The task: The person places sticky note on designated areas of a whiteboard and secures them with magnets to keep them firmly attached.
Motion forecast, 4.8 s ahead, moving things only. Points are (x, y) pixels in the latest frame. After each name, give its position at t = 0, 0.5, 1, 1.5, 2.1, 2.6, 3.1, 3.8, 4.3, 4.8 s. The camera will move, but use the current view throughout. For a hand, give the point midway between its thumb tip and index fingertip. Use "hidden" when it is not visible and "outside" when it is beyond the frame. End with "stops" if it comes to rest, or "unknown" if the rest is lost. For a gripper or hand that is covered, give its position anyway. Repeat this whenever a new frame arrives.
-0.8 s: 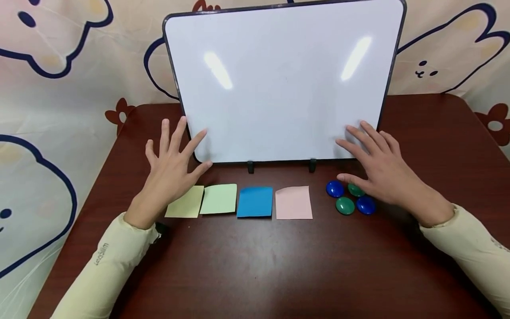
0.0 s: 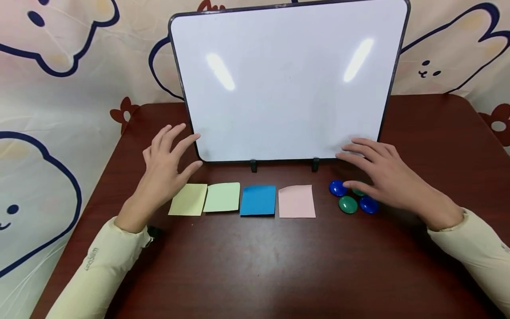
yellow sticky note: (188, 199) (188, 199) (188, 199) (188, 199) (189, 201) (187, 201) (185, 199) (192, 189) (192, 182) (196, 171)
round green magnet: (359, 191) (359, 191) (359, 191) (359, 191) (359, 188) (360, 188) (360, 187) (361, 186) (364, 183) (365, 182)
left hand: (194, 151) (182, 161) (176, 181) (176, 188) (173, 191) (171, 189) (170, 184) (176, 173) (174, 166) (175, 157)
right hand: (337, 173) (345, 178) (353, 187) (358, 189) (355, 189) (355, 189) (354, 189) (355, 189) (358, 186) (359, 185)

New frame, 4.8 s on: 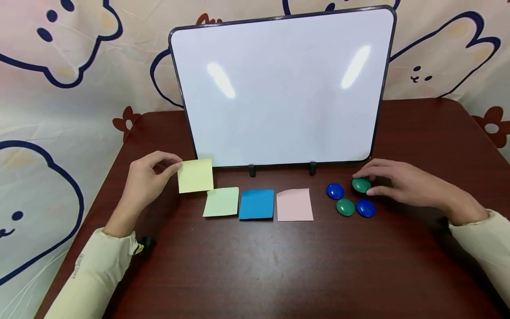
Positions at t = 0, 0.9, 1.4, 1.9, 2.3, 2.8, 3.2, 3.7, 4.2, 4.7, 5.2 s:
yellow sticky note: (195, 175) (198, 165) (208, 157) (211, 151) (214, 148) (215, 144) stops
round green magnet: (361, 184) (362, 184) (361, 183) (362, 182) (361, 182) (361, 182) (361, 183) (360, 183) (360, 183) (355, 180) (349, 176)
left hand: (175, 163) (176, 153) (185, 147) (188, 141) (192, 135) (194, 129) stops
right hand: (356, 188) (355, 186) (356, 186) (356, 184) (355, 185) (355, 185) (355, 185) (355, 185) (355, 185) (349, 183) (344, 180)

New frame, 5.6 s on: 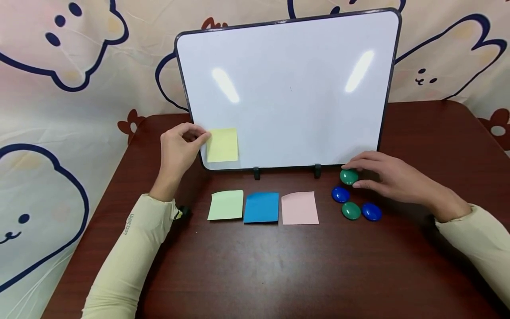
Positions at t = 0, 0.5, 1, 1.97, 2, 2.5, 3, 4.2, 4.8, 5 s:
round green magnet: (349, 176) (347, 171) (347, 166) (326, 182) (326, 182) (319, 183) (312, 181) (296, 184) (288, 185) (286, 185)
right hand: (345, 179) (344, 175) (343, 169) (322, 184) (322, 184) (314, 186) (308, 183) (291, 186) (283, 187) (280, 187)

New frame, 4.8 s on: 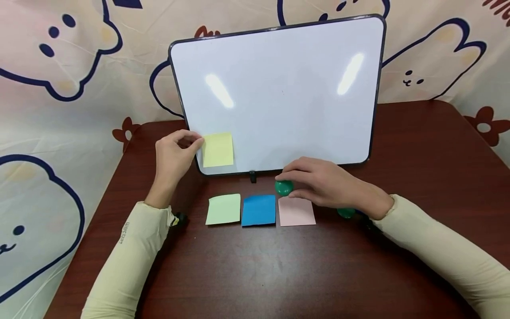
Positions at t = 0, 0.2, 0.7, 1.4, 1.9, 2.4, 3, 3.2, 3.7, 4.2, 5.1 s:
round green magnet: (284, 187) (282, 187) (275, 186) (271, 186) (262, 181) (255, 173) (248, 166) (248, 162) (242, 153) (233, 146) (222, 141)
right hand: (279, 189) (276, 189) (270, 189) (265, 189) (258, 183) (249, 175) (243, 168) (243, 164) (237, 156) (228, 149) (217, 143)

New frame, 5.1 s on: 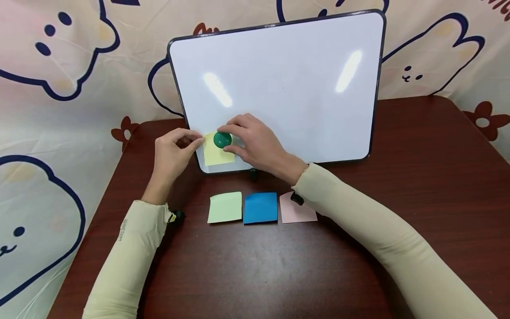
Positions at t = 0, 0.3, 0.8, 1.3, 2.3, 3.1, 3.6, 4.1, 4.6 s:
left hand: (196, 137) (197, 137) (197, 136) (197, 137) (195, 137) (197, 159) (201, 186) (203, 197) (210, 201)
right hand: (217, 141) (215, 140) (211, 138) (208, 135) (239, 158) (306, 178) (324, 186) (332, 189) (330, 190)

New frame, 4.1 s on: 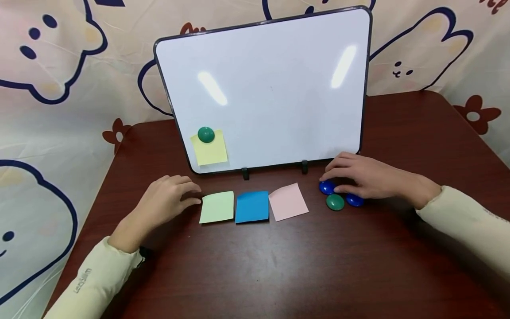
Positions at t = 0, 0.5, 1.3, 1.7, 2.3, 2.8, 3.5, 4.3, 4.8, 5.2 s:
light green sticky note: (217, 207) (217, 207) (217, 207) (218, 208) (216, 205) (216, 190) (217, 179) (221, 174) (223, 169) (224, 168)
left hand: (195, 197) (202, 201) (200, 200) (200, 200) (197, 193) (193, 180) (192, 169) (197, 164) (199, 160) (201, 157)

